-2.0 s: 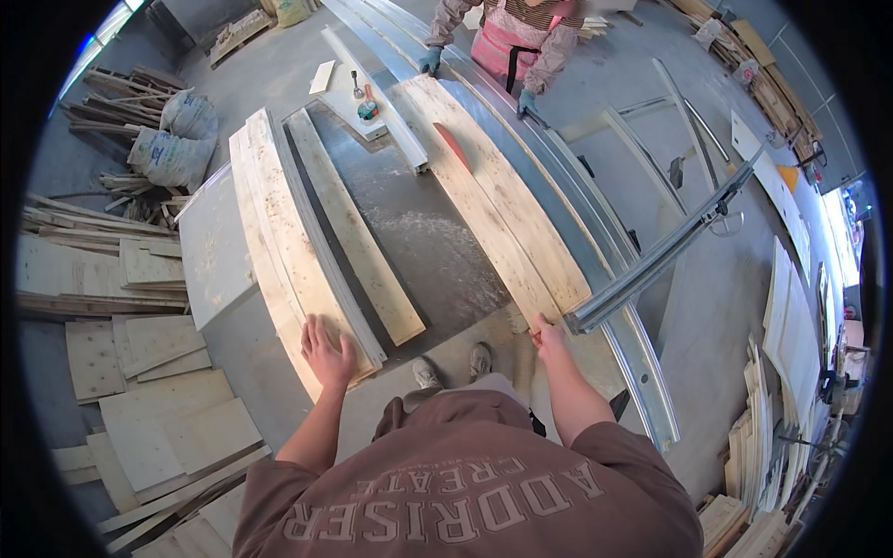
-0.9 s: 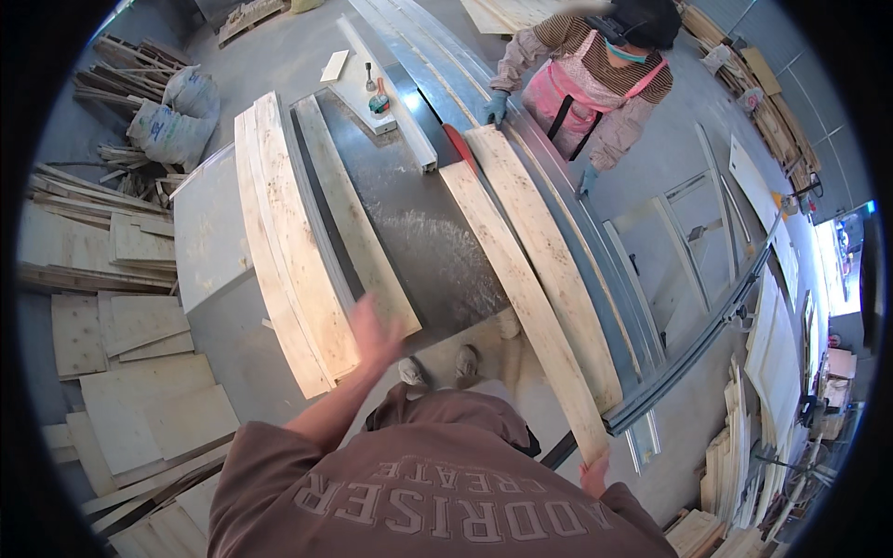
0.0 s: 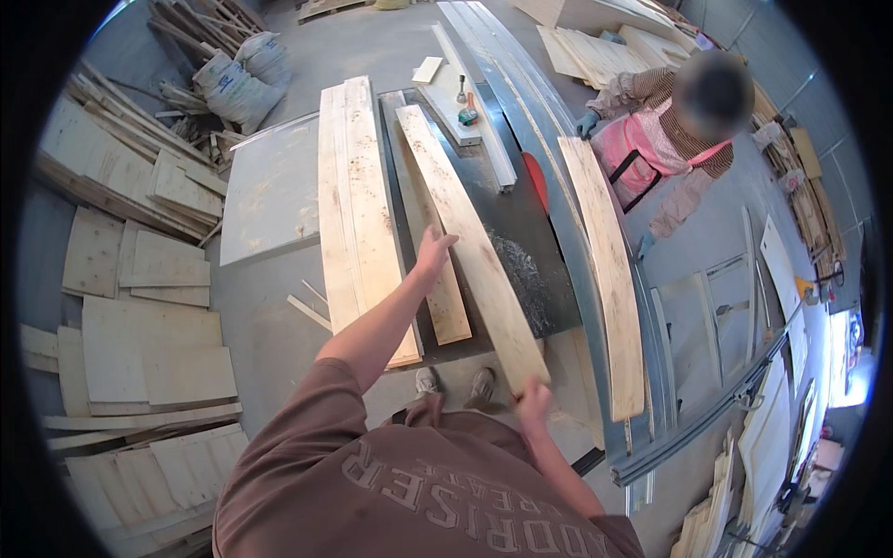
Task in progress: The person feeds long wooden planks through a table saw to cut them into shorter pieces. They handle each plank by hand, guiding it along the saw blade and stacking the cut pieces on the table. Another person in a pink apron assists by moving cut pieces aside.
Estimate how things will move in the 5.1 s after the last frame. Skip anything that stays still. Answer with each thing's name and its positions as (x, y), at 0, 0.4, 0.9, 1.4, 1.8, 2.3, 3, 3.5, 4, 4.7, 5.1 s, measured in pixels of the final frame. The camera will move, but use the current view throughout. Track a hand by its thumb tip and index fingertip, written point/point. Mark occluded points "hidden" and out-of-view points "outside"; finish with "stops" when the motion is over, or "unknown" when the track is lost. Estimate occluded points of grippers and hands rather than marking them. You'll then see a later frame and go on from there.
long wooden plank: (470, 240) (445, 211) (425, 235) (422, 279) stops
left hand: (453, 235)/(440, 226) (407, 321)/(391, 298) (392, 392)/(383, 372) (408, 432)/(401, 416) (416, 463)/(410, 449) (423, 490)/(417, 479) (423, 494)/(418, 484) (416, 488)/(413, 478) (423, 478)/(415, 464) (431, 489)/(422, 475) (431, 489)/(422, 476)
right hand: (535, 377)/(519, 387) (483, 336)/(471, 352) (458, 395)/(452, 408) (511, 440)/(508, 443) (512, 454)/(510, 456) (510, 474)/(508, 475) (509, 479)/(508, 480) (502, 488)/(510, 477) (510, 482)/(522, 471) stops

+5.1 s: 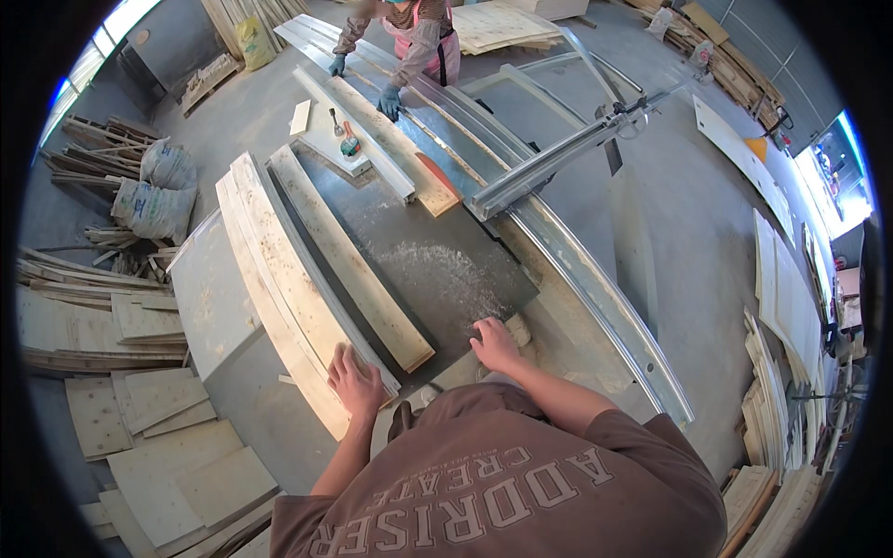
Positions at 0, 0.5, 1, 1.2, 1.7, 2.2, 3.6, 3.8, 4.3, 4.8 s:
long wooden plank: (392, 141) (392, 141) (392, 141) (392, 141) (392, 141) (441, 173) (448, 167) (449, 169) (450, 184) (453, 185)
right hand: (472, 341)/(476, 327) (479, 332)/(486, 324) (494, 323)/(507, 321) (499, 321)/(519, 319) (484, 307)/(501, 284) (462, 283)/(472, 250) (480, 296)/(493, 274) (504, 285)/(523, 292) (514, 293)/(514, 309) (531, 308)/(529, 318)

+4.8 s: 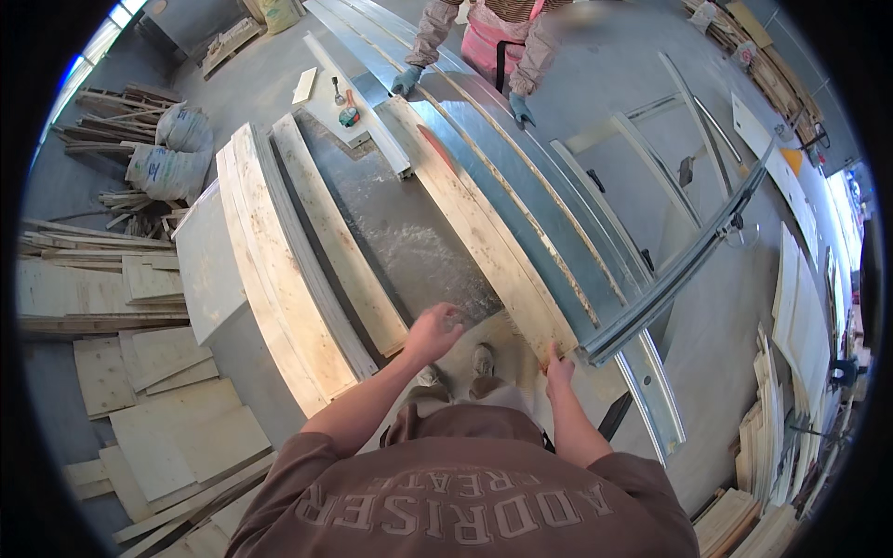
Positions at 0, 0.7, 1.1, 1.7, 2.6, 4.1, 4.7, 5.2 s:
long wooden plank: (476, 223) (483, 235) (504, 261) (355, 188) (313, 195) stops
thin wooden strip: (495, 218) (495, 218) (495, 218) (495, 218) (507, 173) (352, 204) (349, 212) (345, 212)
left hand: (459, 326)/(450, 311) (514, 302)/(512, 302) (548, 363)/(548, 357) (412, 258)/(413, 255) (377, 276)/(330, 262) (389, 301)/(337, 295) stops
right hand: (552, 342)/(548, 349) (566, 368)/(561, 378) (597, 427)/(592, 431) (495, 346)/(492, 350) (563, 296)/(576, 296) (463, 314)/(477, 320) (466, 321)/(481, 325) (473, 324)/(487, 327)

